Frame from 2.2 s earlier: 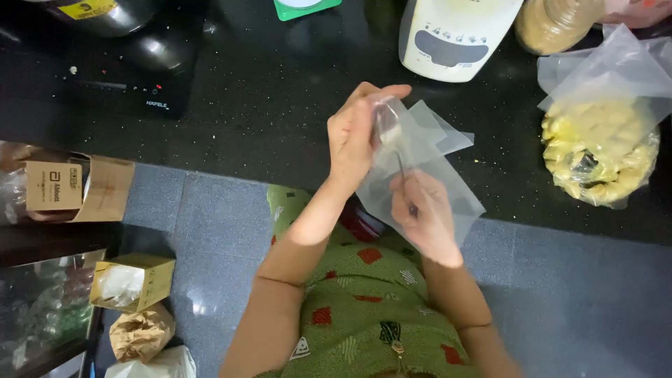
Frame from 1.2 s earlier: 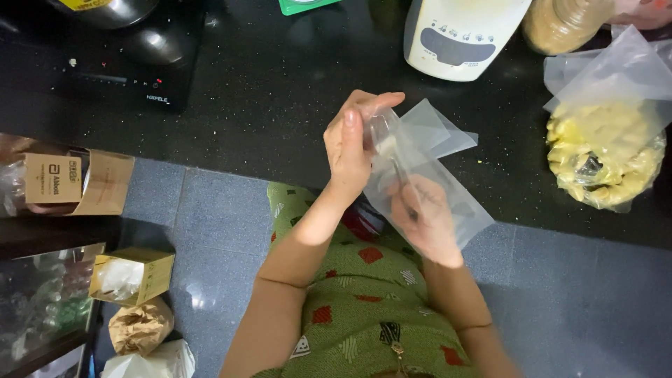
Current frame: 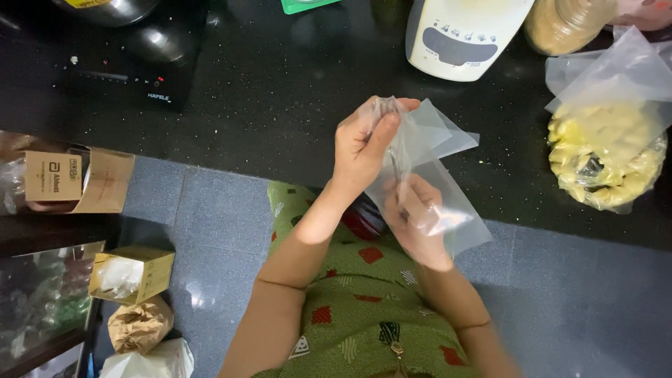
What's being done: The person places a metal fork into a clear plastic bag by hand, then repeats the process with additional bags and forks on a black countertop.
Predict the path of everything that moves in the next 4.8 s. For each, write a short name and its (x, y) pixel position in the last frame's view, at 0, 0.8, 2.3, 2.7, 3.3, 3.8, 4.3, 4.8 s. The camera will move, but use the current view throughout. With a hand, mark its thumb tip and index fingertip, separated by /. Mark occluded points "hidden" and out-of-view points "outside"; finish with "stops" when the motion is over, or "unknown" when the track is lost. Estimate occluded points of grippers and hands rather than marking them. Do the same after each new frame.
metal fork: (395, 163) (392, 160) (392, 163) (388, 168) (390, 176) (391, 169) (407, 151) (400, 158)
clear plastic bag: (422, 181) (419, 174) (385, 181) (386, 185) (392, 193) (395, 190) (404, 173) (392, 155)
left hand: (400, 113)/(405, 134) (349, 92)/(403, 86) (393, 125)/(406, 94) (395, 130)/(405, 115) (399, 143)/(408, 131) (401, 124)/(408, 124) (410, 135)/(412, 107) (365, 92)/(376, 93)
right hand: (401, 180)/(389, 196) (403, 182)/(390, 200) (391, 189)/(386, 191) (399, 184)/(384, 188) (394, 188)/(380, 200) (394, 182)/(395, 214) (405, 174)/(400, 201) (407, 181)/(394, 183)

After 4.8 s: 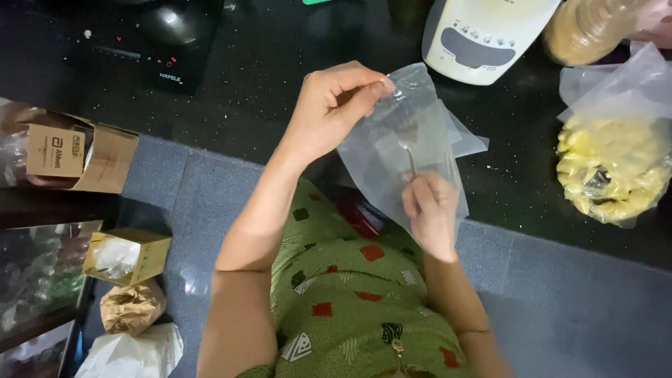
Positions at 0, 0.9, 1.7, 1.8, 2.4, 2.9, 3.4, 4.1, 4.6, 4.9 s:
metal fork: (411, 158) (406, 161) (405, 159) (403, 160) (405, 158) (420, 141) (412, 157) stops
clear plastic bag: (405, 152) (404, 171) (405, 173) (406, 172) (422, 174) (423, 167) (405, 141) (429, 154) (426, 162) (418, 158)
left hand: (384, 88)/(395, 90) (409, 133)/(422, 94) (406, 122)/(417, 97) (407, 120)/(418, 99) (415, 106)/(430, 107) (418, 129)/(422, 104) (372, 84)/(387, 69) (416, 113)/(440, 74) (417, 120)/(443, 73) (422, 114)/(443, 98)
right hand: (416, 182)/(403, 182) (411, 183)/(400, 188) (409, 175)/(401, 195) (408, 176)/(394, 187) (410, 175)/(400, 186) (420, 169)/(411, 197) (417, 184)/(404, 186) (418, 179)/(410, 184) (409, 178)/(411, 200) (414, 177)/(410, 189)

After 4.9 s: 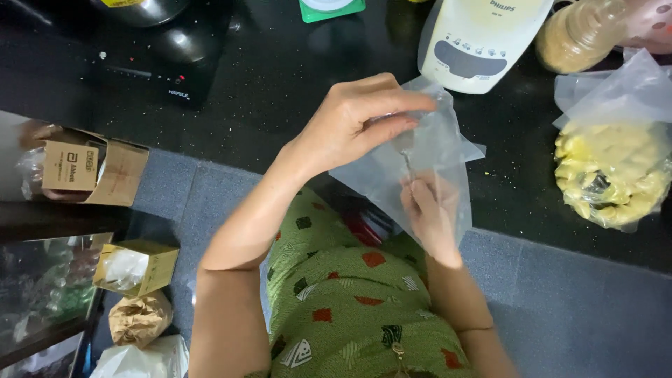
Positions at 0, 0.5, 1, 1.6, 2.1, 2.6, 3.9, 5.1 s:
metal fork: (407, 162) (408, 164) (408, 159) (408, 145) (432, 134) (417, 153) (409, 147) (408, 160)
clear plastic bag: (412, 163) (415, 169) (418, 174) (418, 166) (431, 158) (424, 142) (433, 169) (432, 156)
left hand: (415, 121)/(433, 106) (414, 130)/(428, 110) (414, 109)/(434, 104) (421, 102)/(438, 97) (403, 101)/(411, 102) (402, 116)/(408, 53) (419, 117)/(419, 129) (410, 141)/(419, 83)
right hand: (413, 184)/(409, 195) (414, 185)/(403, 191) (413, 177)/(404, 196) (412, 167)/(409, 186) (430, 165)/(416, 172) (423, 177)/(411, 180) (414, 168)/(410, 191) (414, 182)/(400, 187)

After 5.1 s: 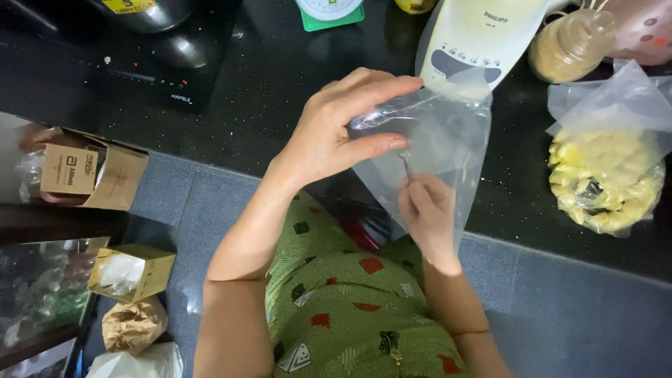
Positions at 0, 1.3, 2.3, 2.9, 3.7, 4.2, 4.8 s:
metal fork: (405, 163) (395, 158) (398, 169) (391, 178) (403, 154) (396, 172) (392, 174)
clear plastic bag: (428, 155) (417, 182) (403, 166) (403, 170) (418, 172) stops
left hand: (407, 141)/(415, 85) (406, 141)/(411, 137) (385, 144)/(395, 112) (389, 150)/(392, 135) (396, 139)/(397, 93) (389, 141)/(395, 104) (395, 155)/(402, 118)
right hand: (411, 185)/(398, 189) (398, 176)/(405, 210) (405, 192)/(392, 198) (400, 190)/(392, 205) (412, 180)/(396, 188) (406, 193)/(391, 196) (399, 192)/(390, 199)

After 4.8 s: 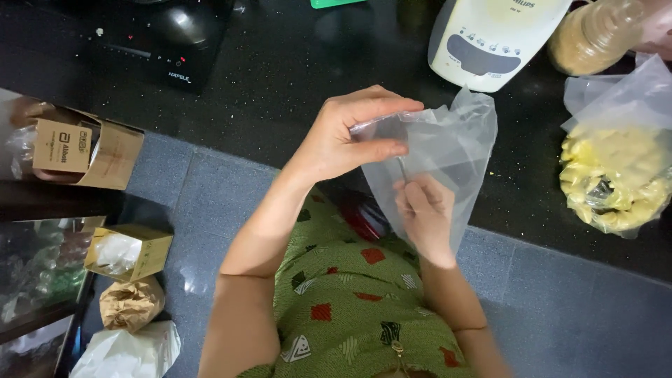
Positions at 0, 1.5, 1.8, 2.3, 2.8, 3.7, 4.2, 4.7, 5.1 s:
metal fork: (400, 165) (404, 147) (405, 131) (405, 157) (400, 158) (399, 153) (408, 134) (400, 155) (397, 150)
clear plastic bag: (428, 168) (432, 155) (433, 156) (432, 155) (426, 160) (427, 160) (435, 158) (415, 162) (418, 158)
left hand: (408, 148)/(419, 108) (410, 107)/(381, 144) (403, 115)/(385, 152) (396, 98)/(406, 87) (409, 111)/(405, 65) (401, 101)/(400, 134) (403, 107)/(402, 116) (397, 109)/(401, 94) (391, 101)/(400, 127)
right hand: (406, 184)/(396, 191) (407, 164)/(415, 193) (409, 158)/(400, 176) (409, 176)/(394, 183) (407, 177)/(396, 189) (403, 169)/(390, 182) (412, 162)/(401, 175) (404, 175)/(394, 185) (401, 169)/(388, 178)

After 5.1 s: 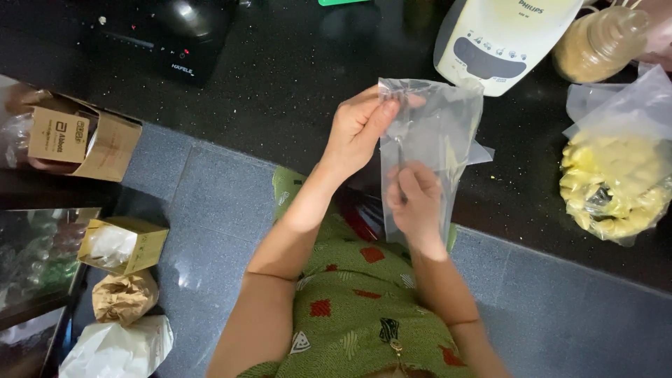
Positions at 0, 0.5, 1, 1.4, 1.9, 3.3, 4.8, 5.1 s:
metal fork: (401, 150) (394, 156) (394, 156) (391, 159) (389, 159) (378, 159) (384, 148) (384, 148)
clear plastic bag: (425, 158) (406, 164) (417, 161) (407, 165) (404, 161) (396, 165) (385, 153) (388, 155)
left hand: (401, 100)/(408, 126) (393, 101)/(398, 106) (376, 102)/(378, 60) (373, 104)/(401, 95) (355, 97)/(396, 86) (371, 104)/(384, 121) (365, 110)/(345, 53) (361, 108)/(360, 72)
right hand: (404, 169)/(391, 178) (399, 169)/(387, 180) (398, 174)/(388, 181) (397, 177)/(384, 188) (397, 176)/(387, 202) (385, 174)/(373, 188) (388, 172)/(371, 182) (385, 166)/(373, 177)

